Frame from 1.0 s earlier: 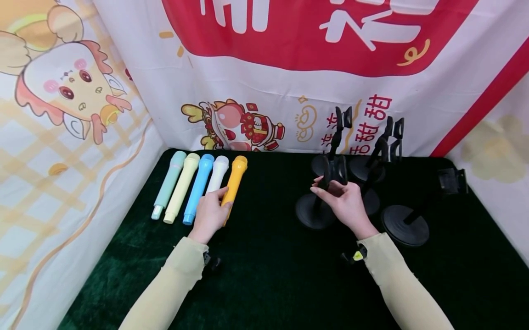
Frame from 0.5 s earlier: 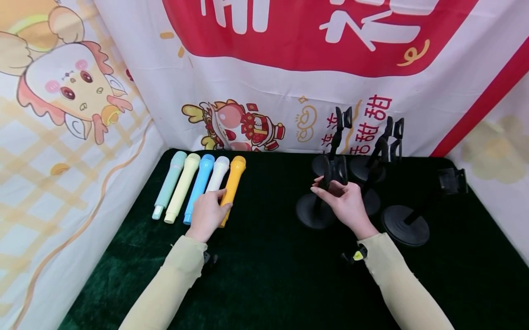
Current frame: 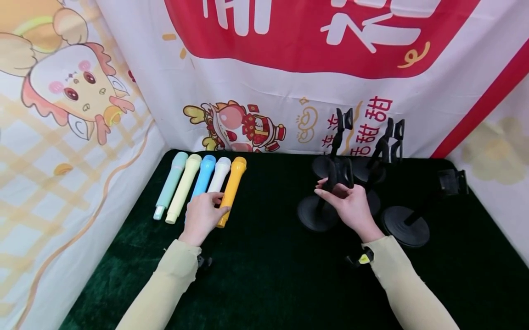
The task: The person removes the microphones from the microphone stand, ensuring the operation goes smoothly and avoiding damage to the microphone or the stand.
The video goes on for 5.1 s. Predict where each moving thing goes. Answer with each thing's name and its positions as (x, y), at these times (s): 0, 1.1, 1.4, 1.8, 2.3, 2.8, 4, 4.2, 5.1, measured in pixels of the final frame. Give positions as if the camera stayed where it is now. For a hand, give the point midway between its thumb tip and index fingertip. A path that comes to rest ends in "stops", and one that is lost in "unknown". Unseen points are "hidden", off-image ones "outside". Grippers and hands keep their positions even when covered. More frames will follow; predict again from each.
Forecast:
black microphone stand with round base: (327, 192) (354, 205) (354, 205) (355, 206) (354, 206) (354, 206) (352, 212) (353, 212) (377, 210)
left hand: (224, 200) (292, 185) (326, 184) (356, 185) (358, 187) (358, 189) (354, 194) (354, 194) (322, 194)
right hand: (314, 187) (337, 200) (337, 200) (340, 200) (341, 197) (341, 199) (333, 216) (334, 218) (357, 217)

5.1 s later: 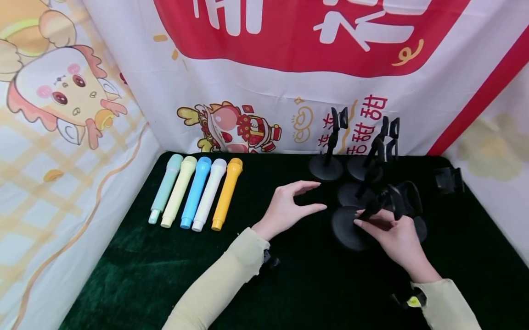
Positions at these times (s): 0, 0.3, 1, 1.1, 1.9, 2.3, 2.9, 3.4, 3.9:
black microphone stand with round base: (374, 209) (399, 213) (464, 217) (475, 215) (470, 173) (447, 165) (430, 167) stops
left hand: (318, 194) (309, 195) (306, 192) (305, 192) stops
right hand: (353, 216) (375, 222) (433, 226) (445, 225) (450, 186) (432, 182) (408, 176) (418, 175) (434, 182)

